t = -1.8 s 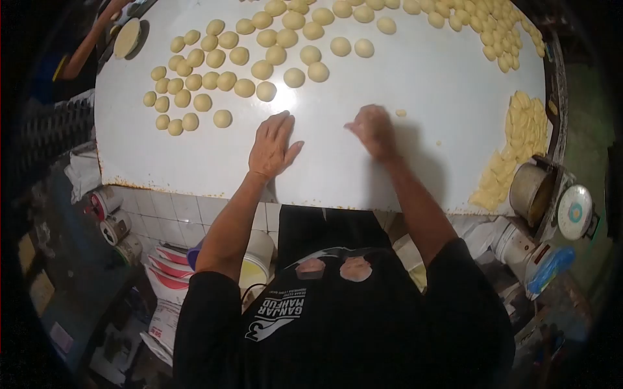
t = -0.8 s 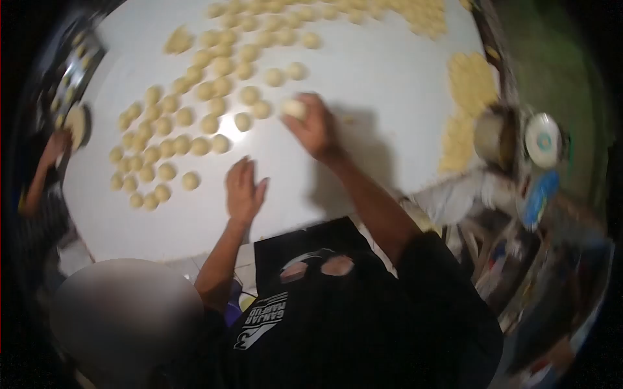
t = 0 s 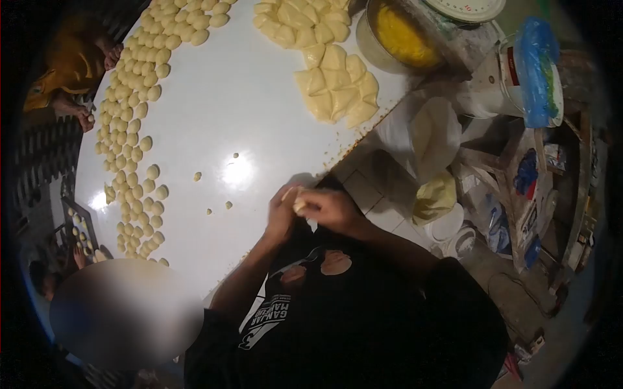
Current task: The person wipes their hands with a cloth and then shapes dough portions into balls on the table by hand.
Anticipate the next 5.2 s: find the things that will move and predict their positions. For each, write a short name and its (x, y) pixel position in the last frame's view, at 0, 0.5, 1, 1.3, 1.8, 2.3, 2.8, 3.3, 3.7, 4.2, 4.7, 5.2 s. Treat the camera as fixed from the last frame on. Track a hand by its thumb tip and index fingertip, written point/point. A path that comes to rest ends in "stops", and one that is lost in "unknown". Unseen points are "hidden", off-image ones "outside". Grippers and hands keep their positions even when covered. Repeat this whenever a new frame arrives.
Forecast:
pale yellow dough ball: (300, 207) (287, 200) hidden hidden hidden hidden (231, 133) (156, 155) stops
pale yellow dough ball: hidden (224, 256) hidden hidden hidden hidden hidden hidden hidden hidden hidden (220, 138)
left hand: (294, 188)/(300, 183) (213, 246)/(199, 238) (205, 223)/(200, 223) (202, 221)/(199, 217) (204, 214)/(201, 216) (197, 201)/(195, 204) (192, 217)/(185, 216) (202, 185)/(187, 175) (228, 205)/(222, 200) (201, 193)/(198, 192) (208, 200)/(203, 199) (208, 198)/(203, 196)
right hand: (310, 198)/(312, 185) (282, 196)/(288, 186) (236, 171)/(246, 161) (231, 149)/(243, 143) (237, 172)/(238, 162) (222, 158)/(222, 150) (219, 149)/(213, 134) (155, 144)/(164, 143) (212, 158)/(213, 151) (222, 142)/(222, 134) (223, 137)/(222, 129) (195, 134)/(193, 119)

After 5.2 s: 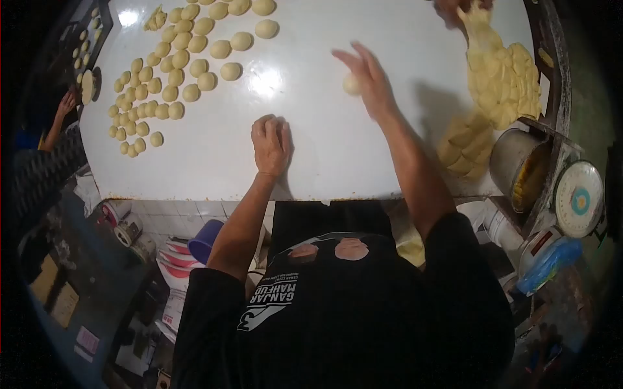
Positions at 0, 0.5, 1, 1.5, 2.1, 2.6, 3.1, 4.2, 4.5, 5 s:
pale yellow dough ball: (351, 85) (323, 54) (286, 40) stops
pale yellow dough ball: hidden hidden hidden hidden hidden hidden (395, 140) (306, 154) (306, 153) hidden
left hand: (285, 125)/(281, 119) (273, 133)/(270, 129) (208, 152)/(206, 150) (191, 182)/(191, 175) (187, 147)/(191, 128) (264, 130)/(265, 102) (355, 156)/(361, 123) (232, 158)/(227, 152) (232, 158)/(228, 153) (254, 146)/(246, 141)
right hand: (350, 65)/(355, 47) (300, 70)/(306, 49) (241, 163)/(249, 150) (266, 236)/(271, 232) (290, 225)/(294, 222) (362, 190)/(370, 183) (405, 157)/(409, 154) (279, 161)/(286, 148) (275, 155)/(286, 149) (263, 138)/(273, 134)

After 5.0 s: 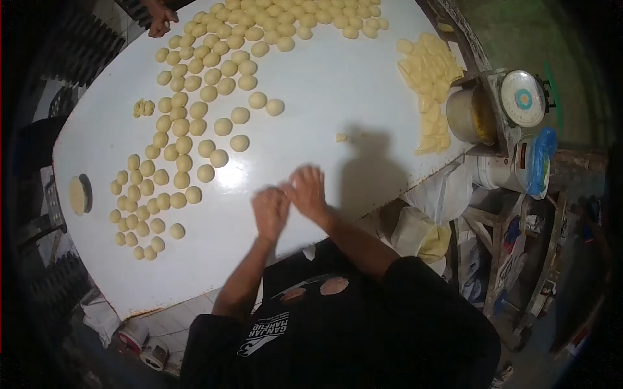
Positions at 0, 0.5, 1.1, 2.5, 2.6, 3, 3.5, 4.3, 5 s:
pale yellow dough ball: hidden hidden hidden hidden hidden (307, 173) (239, 143) stops
left hand: (282, 199)/(275, 197) (264, 204)/(262, 200) (261, 199)/(256, 196) (259, 223)/(246, 204) (258, 220)/(244, 200) (255, 218)/(239, 199) (253, 219)/(241, 200) (427, 156)/(436, 148) (304, 190)/(292, 185)
right hand: (288, 188)/(297, 181) (307, 195)/(313, 189) (312, 182)/(319, 176) (283, 177)/(289, 172) (279, 175)/(287, 169) (295, 176)/(297, 172) (241, 115)/(246, 100) (452, 154)/(454, 152) (318, 201)/(326, 189)

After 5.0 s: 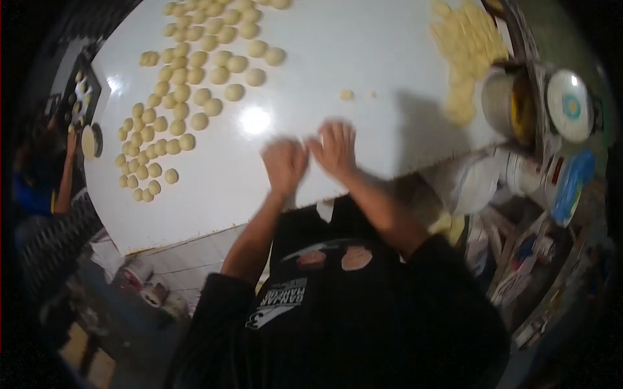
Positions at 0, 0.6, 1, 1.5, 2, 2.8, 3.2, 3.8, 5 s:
left hand: (296, 148)/(285, 141) (278, 150)/(273, 147) (284, 158)/(280, 156) (267, 142)/(261, 140) (269, 147)/(263, 142) (268, 143)/(252, 121) (269, 149)/(251, 130) (268, 147)/(249, 130) (298, 115)/(294, 100)
right hand: (308, 162)/(319, 150) (295, 140)/(304, 134) (294, 146)/(301, 141) (300, 130)/(306, 122) (311, 133)/(315, 125) (291, 127)/(297, 115) (301, 120)/(303, 113) (280, 111)/(277, 100) (387, 92)/(396, 84)

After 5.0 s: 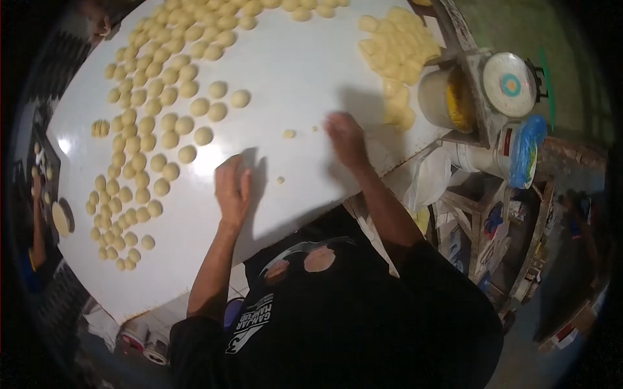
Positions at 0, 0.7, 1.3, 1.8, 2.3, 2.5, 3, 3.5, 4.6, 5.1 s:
pale yellow dough ball: hidden (393, 90) (302, 179) (300, 187) (299, 195) (298, 198) hidden hidden (240, 131) (227, 134)
pale yellow dough ball: hidden (291, 183) hidden hidden (251, 193) (238, 225) hidden hidden hidden hidden
left hand: (251, 170)/(244, 156) (293, 189)/(290, 184) (244, 204)/(232, 200) (246, 236)/(241, 232) (246, 208)/(243, 198) (246, 218)/(239, 208) (257, 192)/(251, 186) (238, 211)/(231, 208) (245, 200)/(239, 187) (228, 222)/(213, 207)
right hand: (326, 126)/(332, 115) (399, 99)/(406, 92) (292, 191)/(302, 181) (279, 210)/(289, 205) (271, 185)/(283, 182) (282, 199)/(291, 193) (303, 149)/(306, 147) (261, 184)/(267, 180) (225, 155)/(230, 135) (242, 188)/(247, 182)

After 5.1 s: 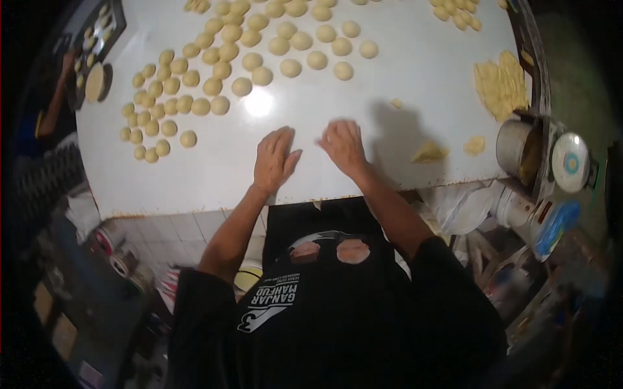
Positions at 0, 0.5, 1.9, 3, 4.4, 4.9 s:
pale yellow dough ball: hidden (364, 113) (389, 66) stops
pale yellow dough ball: (474, 146) (474, 146) (419, 160) hidden hidden (382, 69)
pale yellow dough piece: (429, 153) (429, 153) hidden hidden hidden (376, 150)
left hand: (299, 154)/(292, 131) (303, 154)/(296, 131) (385, 166)/(382, 160) (406, 137)/(400, 104) (379, 124)/(376, 119) (370, 165)/(372, 140)
right hand: (329, 128)/(338, 125) (359, 120)/(369, 101) (405, 155)/(416, 150) (407, 116)/(409, 110) (417, 124)/(423, 119) (380, 93)/(393, 80)

